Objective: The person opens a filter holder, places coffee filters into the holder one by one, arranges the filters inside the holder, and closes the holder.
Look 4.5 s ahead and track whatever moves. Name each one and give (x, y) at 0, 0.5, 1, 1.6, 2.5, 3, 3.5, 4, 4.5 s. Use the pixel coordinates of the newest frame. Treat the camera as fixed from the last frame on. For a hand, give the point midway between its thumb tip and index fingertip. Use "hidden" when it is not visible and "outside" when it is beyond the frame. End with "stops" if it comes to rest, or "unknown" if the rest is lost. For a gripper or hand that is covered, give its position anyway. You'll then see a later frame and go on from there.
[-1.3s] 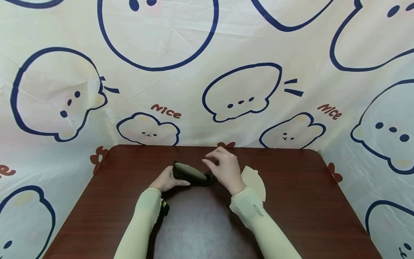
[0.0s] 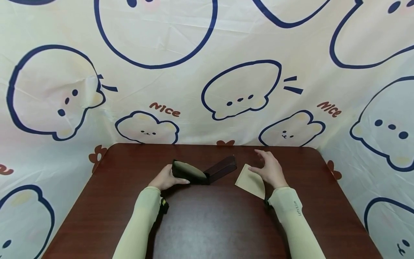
beige paper coffee filter: (251, 181) (250, 181) (250, 181) (250, 184) (252, 176) (253, 163) (254, 159) (252, 153) (240, 149)
right hand: (248, 159) (244, 169) (243, 172) (243, 173) (248, 164) (251, 154) (253, 149) (253, 142) (240, 137)

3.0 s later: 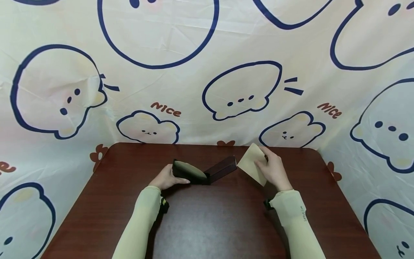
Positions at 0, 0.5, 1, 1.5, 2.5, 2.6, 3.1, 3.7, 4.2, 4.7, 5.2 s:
beige paper coffee filter: (253, 163) (254, 159) (252, 153) (241, 149) (207, 153) (206, 154) (202, 157) (195, 162) (194, 167) (189, 167) (186, 168)
right hand: (252, 155) (253, 149) (253, 142) (240, 137) (208, 146) (208, 146) (202, 151) (196, 157) (192, 163) (187, 165) (185, 168)

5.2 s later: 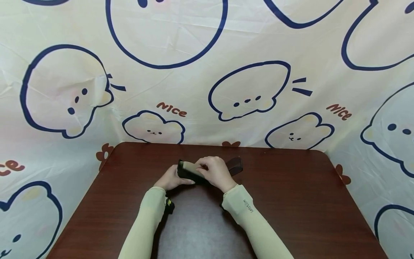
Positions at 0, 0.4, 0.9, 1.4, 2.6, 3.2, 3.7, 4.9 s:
right hand: (191, 168) (191, 166) (189, 169) (188, 169) (219, 150) (227, 161) (226, 164) (198, 159)

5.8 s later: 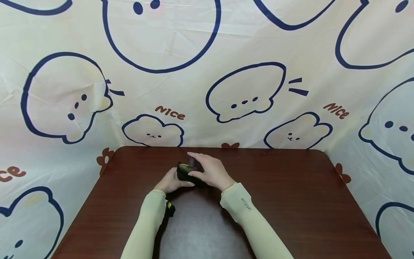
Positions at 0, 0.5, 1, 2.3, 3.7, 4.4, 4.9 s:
dark filter holder with hinged lid: (189, 174) (187, 173) (187, 173) (191, 173) (218, 170) (226, 175) (226, 175)
left hand: (189, 178) (190, 178) (189, 178) (188, 176) (206, 174) (217, 177) (218, 177)
right hand: (184, 163) (180, 165) (178, 166) (189, 173) (215, 176) (221, 181) (221, 181)

